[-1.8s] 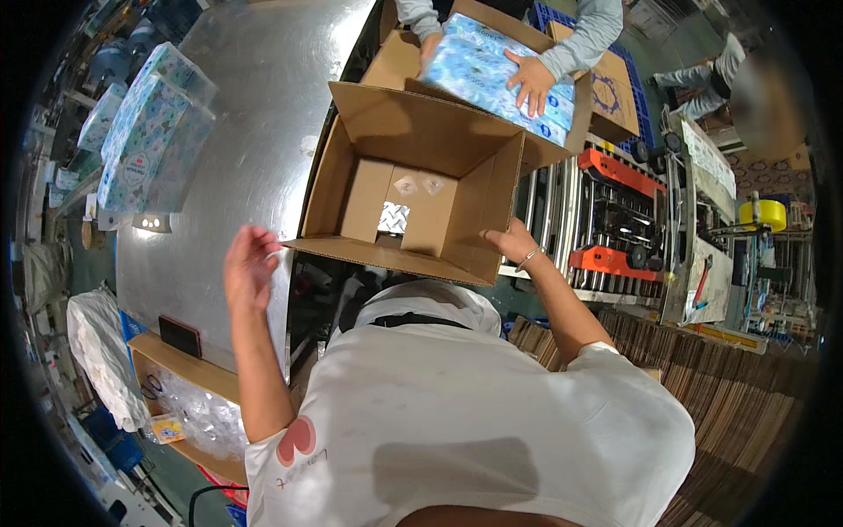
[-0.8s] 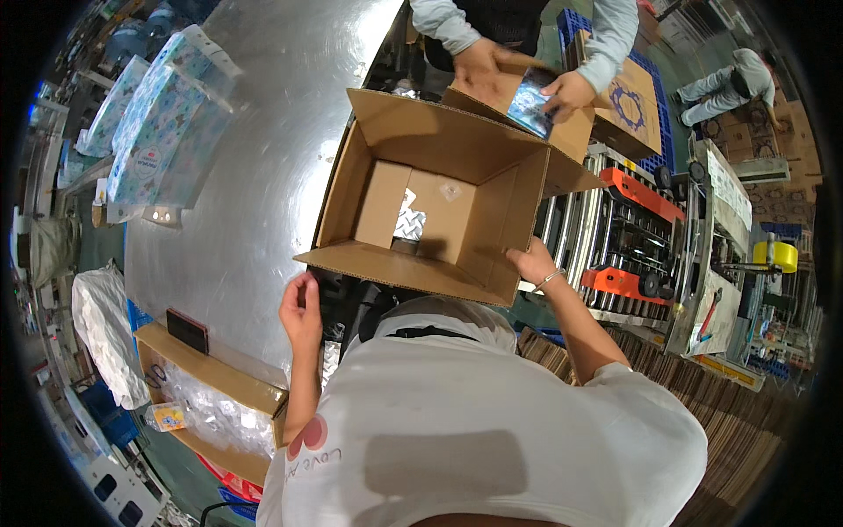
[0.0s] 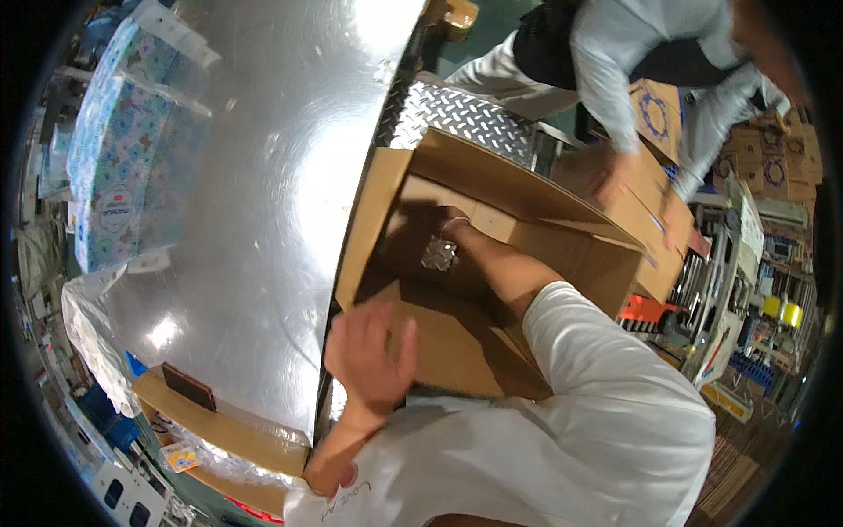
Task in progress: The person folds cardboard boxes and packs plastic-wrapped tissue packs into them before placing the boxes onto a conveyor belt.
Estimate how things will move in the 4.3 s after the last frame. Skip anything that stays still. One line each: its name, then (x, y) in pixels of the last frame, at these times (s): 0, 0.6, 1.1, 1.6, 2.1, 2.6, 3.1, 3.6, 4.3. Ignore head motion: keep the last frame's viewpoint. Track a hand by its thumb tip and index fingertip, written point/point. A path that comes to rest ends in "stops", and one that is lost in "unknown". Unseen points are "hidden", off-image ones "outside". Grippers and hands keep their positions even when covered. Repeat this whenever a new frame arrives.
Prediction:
open cardboard box: (481, 270) (488, 261) (499, 247) (509, 234) (508, 264) (455, 259) (433, 269) stops
bunch of three blue tissue packs: (132, 145) (132, 145) (132, 145) (132, 145) (132, 145) (132, 145) (132, 145) (138, 125) (165, 161)
left hand: (403, 325)/(390, 311) (410, 322)/(403, 309) (344, 352)/(355, 334) (382, 290)/(398, 297) (366, 306)/(378, 309) (350, 277)/(362, 279) (115, 281)/(114, 269) (109, 127)/(95, 121) (109, 226)/(118, 215)
right hand: (432, 222)/(432, 219) (502, 255)/(506, 256) (547, 168)/(571, 158) (550, 141)/(581, 138) (565, 179)/(598, 179) (471, 179)/(502, 171) (340, 178)/(347, 133) (182, 249)/(195, 215) (178, 137)/(200, 136)

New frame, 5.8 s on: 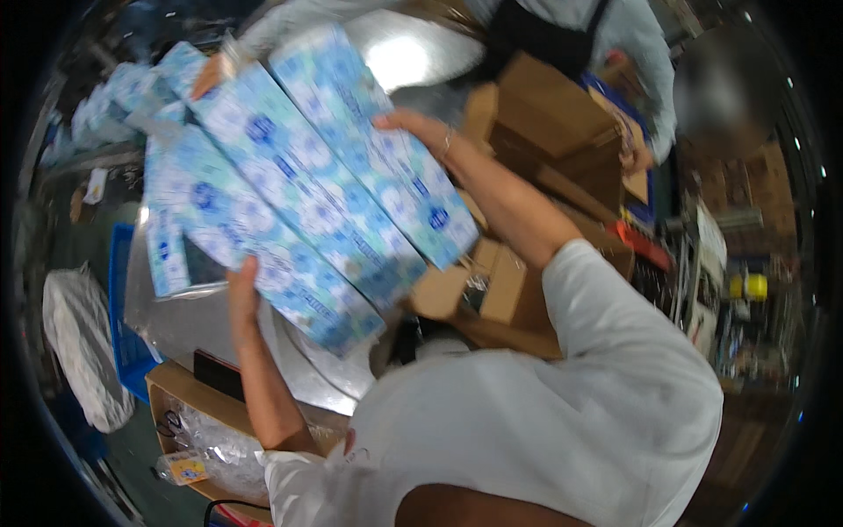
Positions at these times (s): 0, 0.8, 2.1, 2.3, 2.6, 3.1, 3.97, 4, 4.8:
open cardboard box: (507, 277) (526, 265) (528, 284) (522, 281) (527, 275) (525, 278) (549, 257) (548, 257) (545, 300)
bunch of three blue tissue packs: (316, 191) (528, 278) (527, 278) (512, 281) (511, 276) (522, 270) stops
left hand: (247, 255)/(247, 240) (501, 299)/(496, 267) (498, 286)/(488, 269) (493, 294)/(485, 279) (492, 284)/(487, 272) (424, 319)/(429, 328) (417, 269)/(418, 274) (416, 267)/(416, 273) (452, 329)/(458, 314)
right hand: (380, 122)/(357, 127) (533, 260)/(528, 234) (533, 328)/(528, 296) (494, 309)/(495, 302) (516, 319)/(515, 316) (592, 230)/(603, 222) (607, 212)/(610, 202) (607, 215)/(610, 204) (635, 257)/(637, 254)

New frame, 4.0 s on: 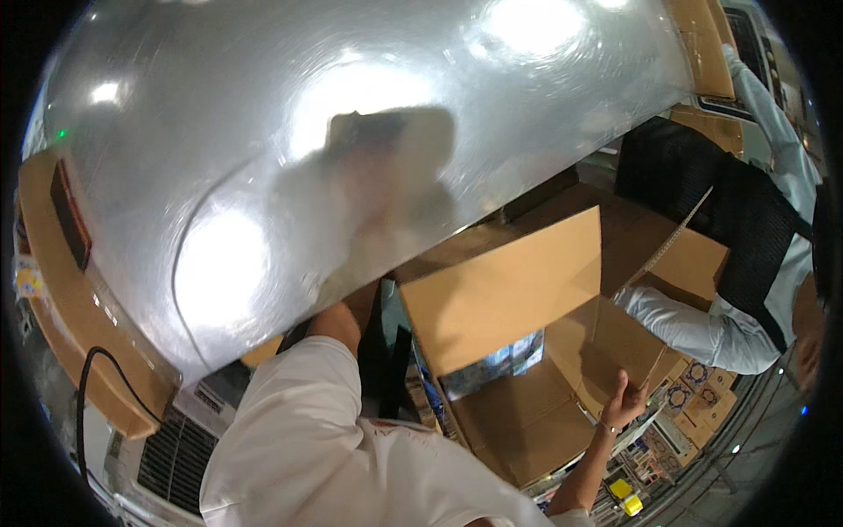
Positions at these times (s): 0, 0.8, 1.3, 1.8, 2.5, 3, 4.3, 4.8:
open cardboard box: (533, 345) (505, 393) (536, 356) (563, 407) (549, 361) (520, 361) stops
left hand: (389, 213)/(384, 218) (368, 324)/(388, 309) (397, 263)/(405, 265) (359, 326)/(362, 333) (123, 301)/(129, 289) (100, 306)/(102, 291) unknown
right hand: (627, 373)/(638, 364) (603, 427)/(606, 424) (627, 371)/(637, 370) (636, 290)/(643, 307) (638, 271)/(649, 274) (447, 305)/(455, 283) unknown

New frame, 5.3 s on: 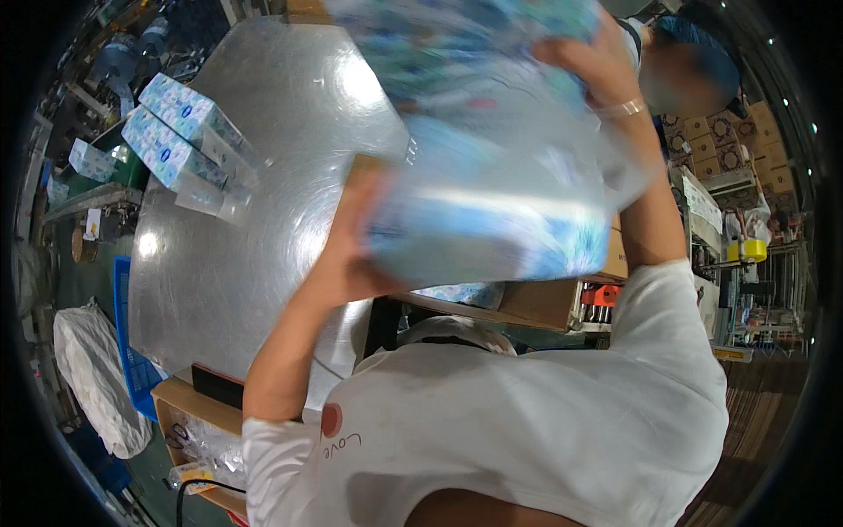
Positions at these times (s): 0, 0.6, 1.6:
open cardboard box: (494, 300) (494, 300) (488, 270)
blue floral tissue pack: (487, 224) (458, 299) (458, 299)
blue floral tissue pack: (474, 59) (462, 244) (481, 260)
blue floral tissue pack: (198, 119) (190, 122) (467, 186)
left hand: (396, 288)/(393, 210) (227, 153)/(197, 144) (392, 268)/(382, 227)
right hand: (527, 54)/(523, 4) (472, 270)/(466, 228) (535, 248)/(549, 188)

